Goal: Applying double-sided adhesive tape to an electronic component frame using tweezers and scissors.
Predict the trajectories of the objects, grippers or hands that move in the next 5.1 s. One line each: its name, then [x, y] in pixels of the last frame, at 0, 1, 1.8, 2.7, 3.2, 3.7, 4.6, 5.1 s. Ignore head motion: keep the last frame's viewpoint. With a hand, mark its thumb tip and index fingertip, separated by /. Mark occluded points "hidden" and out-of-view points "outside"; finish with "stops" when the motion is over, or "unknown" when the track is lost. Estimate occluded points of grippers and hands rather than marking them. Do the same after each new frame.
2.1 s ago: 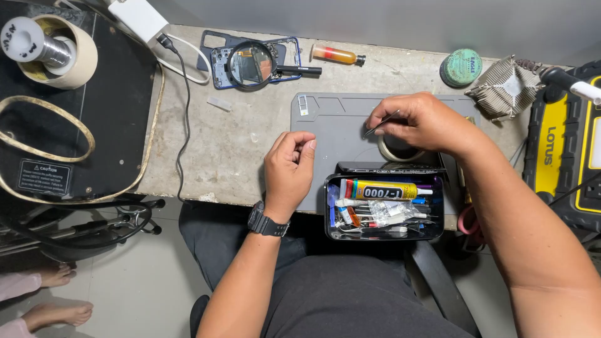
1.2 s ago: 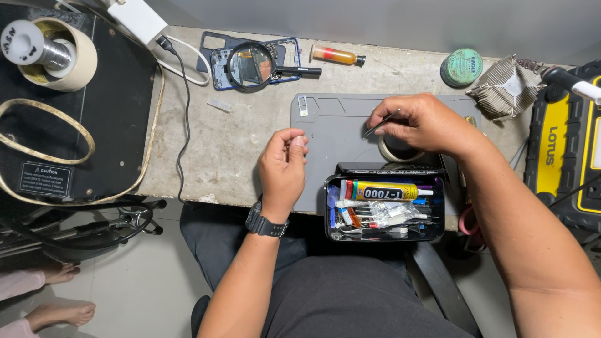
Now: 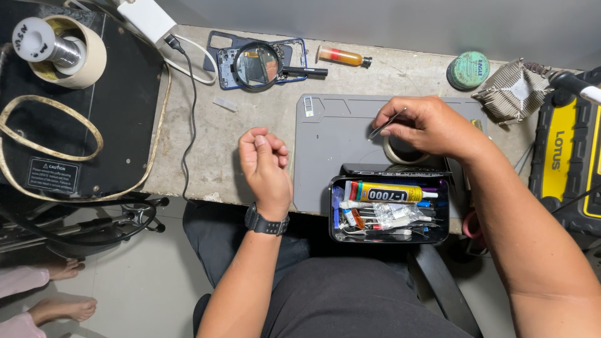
metal tweezers: [388, 122] [392, 121] [404, 124] [379, 125] [379, 129] [386, 122] [420, 123] [431, 123]
left hand: [258, 138]/[263, 131] [264, 138]/[271, 134] [286, 141]/[291, 134] [255, 143]/[266, 135] [256, 142]/[265, 134] [291, 143]/[275, 130] [295, 142]/[291, 129] [298, 142]/[289, 125]
right hand: [380, 135]/[377, 128] [381, 133]/[379, 127] [398, 132]/[395, 126] [375, 134]/[370, 128] [376, 137]/[370, 132] [386, 127]/[376, 121] [412, 131]/[410, 119] [422, 131]/[423, 120]

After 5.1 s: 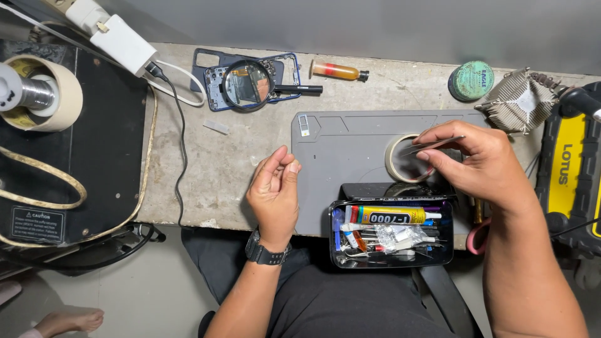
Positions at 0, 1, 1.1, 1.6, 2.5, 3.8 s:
metal tweezers: [433, 146] [399, 164] [398, 164] [391, 159] [380, 163] [331, 177]
left hand: [294, 167]/[284, 151] [257, 161]/[268, 147] [253, 161]/[270, 147] [231, 166]/[270, 144] [176, 195]/[219, 143] [146, 227]/[194, 163]
right hand: [423, 154]/[424, 142] [391, 176]/[390, 164] [389, 177]/[388, 165] [384, 171]/[383, 159] [377, 173]/[371, 163] [335, 186]/[318, 176]

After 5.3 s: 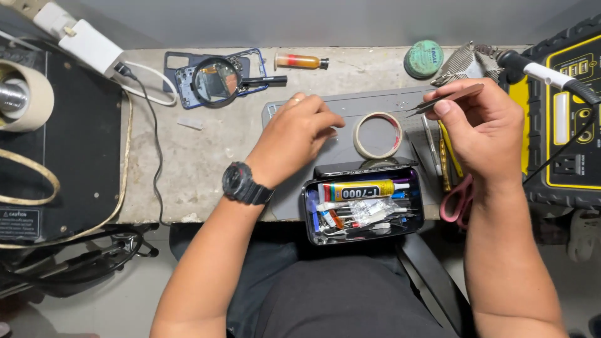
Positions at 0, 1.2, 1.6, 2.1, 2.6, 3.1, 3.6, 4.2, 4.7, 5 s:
metal tweezers: [445, 99] [407, 114] [408, 113] [405, 111] [408, 111] [406, 111] [413, 109] [412, 112] [409, 112] [423, 110]
thin roll of double-sided tape: [377, 136] [372, 109] [365, 100] [374, 98] [372, 107] [376, 101] [381, 97] [389, 124] [389, 132] [389, 132]
left hand: [333, 133]/[340, 125] [359, 126]/[354, 128] [345, 117]/[344, 121] [351, 118]/[351, 122] [348, 122]/[346, 129] [357, 115]/[358, 117] [360, 108]/[362, 113] [367, 129]/[371, 133] [344, 117]/[350, 115] [339, 128]/[345, 125]
right hand: [439, 98]/[439, 95] [402, 117]/[399, 108] [404, 115]/[401, 106] [402, 114]/[400, 104] [401, 112]/[401, 102] [400, 111]/[399, 103] [410, 110]/[408, 105] [405, 118]/[411, 105] [397, 116]/[403, 107] [413, 114]/[419, 108]

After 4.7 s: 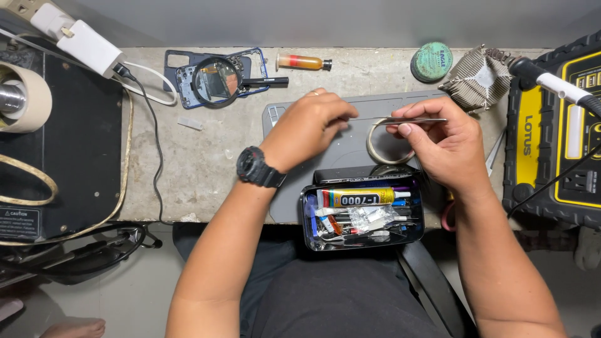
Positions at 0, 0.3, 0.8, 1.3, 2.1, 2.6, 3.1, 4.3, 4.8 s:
metal tweezers: [413, 121] [428, 120] [455, 124] [429, 133] [426, 117] [381, 122] [378, 121] [373, 125] [364, 130]
left hand: [346, 123]/[352, 121] [341, 134]/[346, 131] [366, 148]/[363, 153] [363, 146]/[356, 154] [359, 139]/[365, 132] [312, 137]/[321, 133] [311, 140]/[318, 133] [314, 140]/[320, 136] [315, 138]/[321, 136]
right hand: [401, 125]/[407, 115] [417, 123]/[424, 117] [451, 134]/[441, 130] [424, 144]/[427, 131] [424, 117]/[415, 111] [374, 131]/[378, 119] [370, 133]/[370, 119] [367, 133]/[366, 123] [359, 138]/[358, 127]

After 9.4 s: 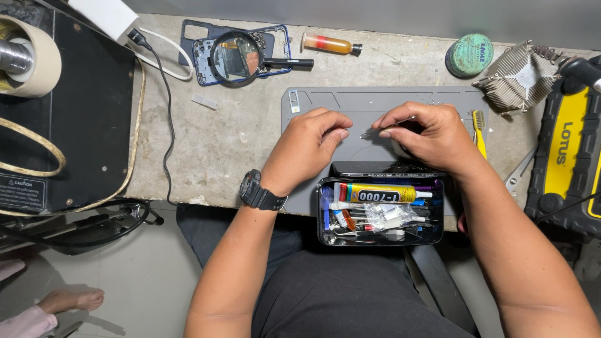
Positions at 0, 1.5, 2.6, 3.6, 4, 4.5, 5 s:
metal tweezers: [388, 126] [388, 125] [386, 124] [384, 120] [384, 119] [383, 120] [425, 109]
left hand: [344, 128]/[351, 128] [344, 127]/[352, 126] [348, 137]/[349, 138] [341, 144]/[347, 145] [343, 144]/[345, 144] [340, 145]/[346, 143] [354, 128]/[366, 123]
right hand: [379, 134]/[380, 126] [378, 133]/[378, 123] [378, 131]/[381, 118] [379, 127]/[380, 116] [379, 128]/[379, 115] [380, 128]/[380, 116] [412, 115]/[423, 101]

